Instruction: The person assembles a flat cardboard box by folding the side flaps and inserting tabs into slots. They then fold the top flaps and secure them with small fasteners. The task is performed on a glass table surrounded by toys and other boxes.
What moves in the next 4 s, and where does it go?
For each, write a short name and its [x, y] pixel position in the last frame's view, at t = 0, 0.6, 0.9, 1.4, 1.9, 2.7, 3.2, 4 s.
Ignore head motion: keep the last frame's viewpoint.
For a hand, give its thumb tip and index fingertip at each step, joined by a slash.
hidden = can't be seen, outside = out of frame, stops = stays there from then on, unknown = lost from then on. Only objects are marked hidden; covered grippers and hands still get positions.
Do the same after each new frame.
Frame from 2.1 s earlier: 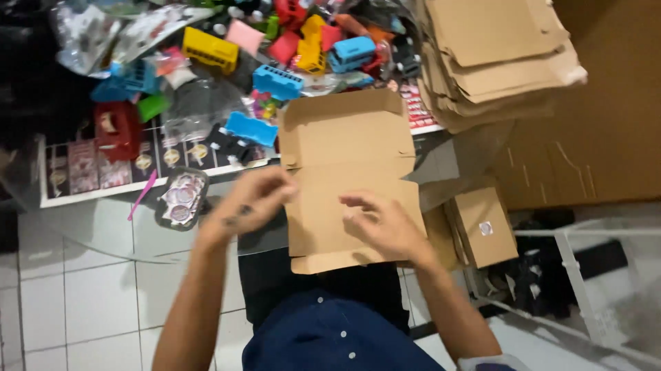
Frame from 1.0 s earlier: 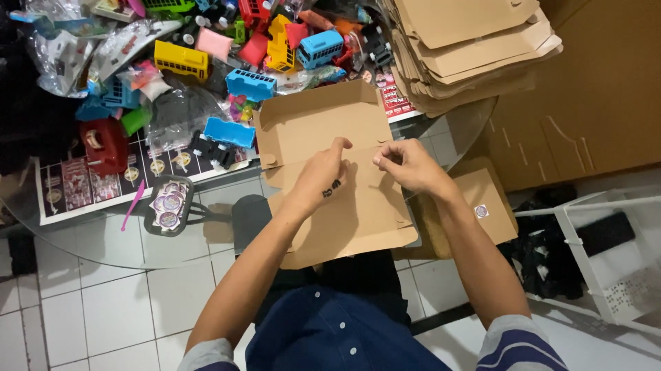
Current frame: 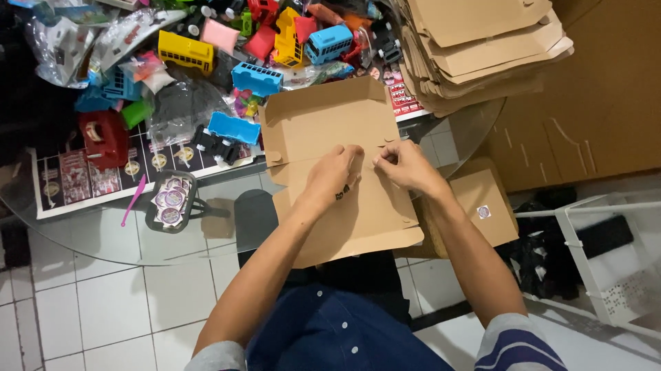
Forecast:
left hand: [354, 176]/[356, 153] [363, 162]/[358, 152] [362, 163]/[357, 153] [359, 163]/[356, 153] [352, 161]/[354, 153] [359, 165]/[357, 150] [355, 169]/[353, 151] [352, 170]/[353, 152]
right hand: [377, 162]/[376, 165] [376, 162]/[377, 166] [374, 164]/[378, 168] [374, 163]/[379, 167] [374, 162]/[383, 166] [375, 163]/[384, 162] [385, 166]/[387, 161] [371, 185]/[366, 173]

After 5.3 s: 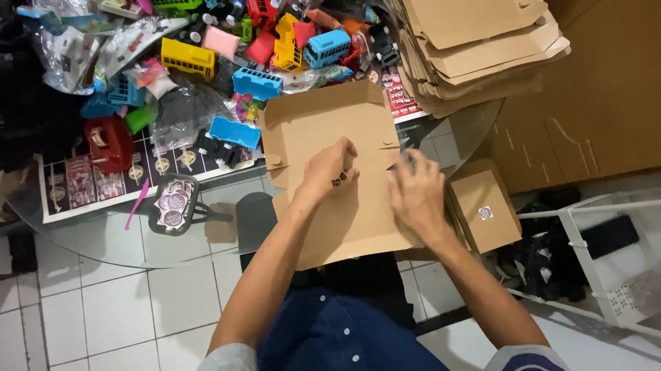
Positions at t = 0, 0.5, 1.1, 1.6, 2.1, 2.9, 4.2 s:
brown cardboard folding box: [341, 173] [338, 175] [335, 179] [334, 184] [333, 181] [364, 173] [317, 143]
left hand: [352, 173]/[352, 154] [277, 172]/[261, 168] [278, 179]/[267, 170] [268, 169]/[268, 168] [282, 172]/[282, 163] [209, 187]/[199, 170] [276, 141]/[233, 111]
right hand: [391, 179]/[392, 158] [386, 149]/[393, 134] [388, 155]/[387, 155] [393, 164]/[391, 163] [403, 174]/[426, 152] [433, 151]/[440, 147] [366, 139]/[365, 123]

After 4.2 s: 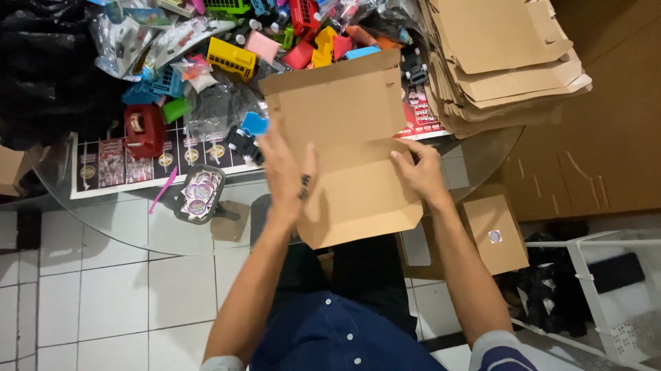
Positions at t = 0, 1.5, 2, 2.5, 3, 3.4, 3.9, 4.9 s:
brown cardboard folding box: [346, 153] [324, 171] [324, 171] [329, 172] [331, 172] [331, 173] [330, 170] [329, 168]
left hand: [309, 147]/[274, 114] [374, 162]/[374, 170] [372, 167]/[373, 172] [376, 173]/[376, 179] [375, 173]/[376, 179] [382, 175]/[379, 180] stops
right hand: [391, 153]/[392, 139] [391, 167]/[388, 160] [389, 178]/[386, 185] [390, 174]/[384, 174] [387, 173]/[385, 175] [385, 171]/[383, 173] stops

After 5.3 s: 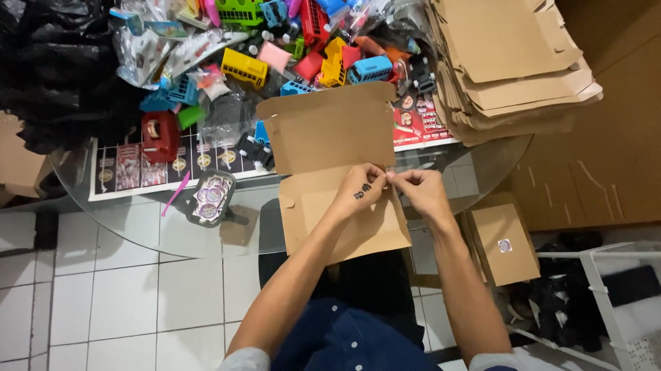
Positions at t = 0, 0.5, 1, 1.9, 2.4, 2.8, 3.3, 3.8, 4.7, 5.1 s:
brown cardboard folding box: [336, 171] [335, 172] [338, 172] [346, 171] [352, 174] [356, 185] [368, 172] [369, 159] [373, 158] [374, 147]
left hand: [386, 177]/[385, 179] [384, 178]/[382, 176] [387, 179]/[386, 188] [391, 183]/[389, 176] [356, 195]/[363, 185] [299, 188]/[287, 179] [307, 192]/[292, 177] [317, 188]/[301, 166] [316, 192]/[300, 166] [314, 183]/[306, 169]
right hand: [387, 175]/[390, 180] [388, 173]/[391, 179] [386, 180]/[389, 183] [393, 175]/[400, 180] [405, 180]/[414, 186] [404, 170]/[411, 176] [411, 155]/[415, 159] [413, 157]/[411, 147] [307, 163]/[332, 164] [324, 151]/[326, 155]

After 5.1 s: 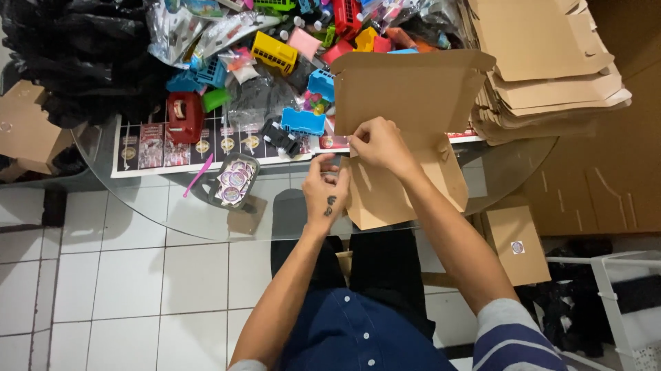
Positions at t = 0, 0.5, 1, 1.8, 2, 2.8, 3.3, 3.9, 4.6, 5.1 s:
left hand: [341, 173]/[333, 159] [344, 166]/[346, 171] [342, 167]/[344, 176] [343, 163]/[346, 168] [343, 162]/[350, 167] [346, 154]/[347, 160] [350, 155]/[348, 158] [348, 160]/[348, 158] [334, 166]/[342, 150] [338, 177]/[346, 148]
right hand: [352, 142]/[352, 146] [359, 137]/[359, 139] [346, 147]/[350, 152] [356, 154]/[353, 157] [354, 153]/[353, 155] [355, 156]/[352, 159] [353, 154]/[349, 162] [353, 163]/[352, 164] [342, 162]/[349, 164] [351, 172]/[359, 165]

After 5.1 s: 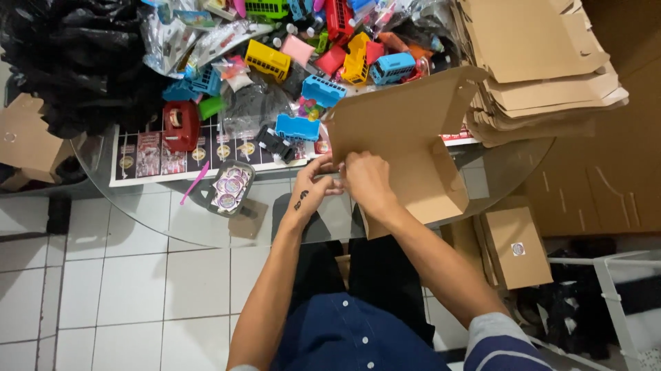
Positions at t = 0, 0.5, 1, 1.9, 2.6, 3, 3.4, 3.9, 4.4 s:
brown cardboard folding box: [398, 149] [391, 152] [388, 154] [392, 190] [381, 171] [379, 169] [379, 148] [361, 121] [352, 127]
left hand: [331, 182]/[339, 153] [335, 187]/[338, 157] [335, 158]/[343, 169] [367, 159]/[359, 161] [348, 165]/[279, 128] [321, 184]/[281, 144] [324, 158]/[296, 119] [328, 137]/[292, 102] [428, 212]/[409, 197]
right hand: [346, 176]/[354, 169] [351, 166]/[353, 165] [443, 181]/[442, 186] [413, 160]/[437, 153] [416, 156]/[435, 142] [411, 153]/[439, 127] [417, 146]/[420, 138] [410, 162]/[417, 147] [409, 167]/[410, 163]

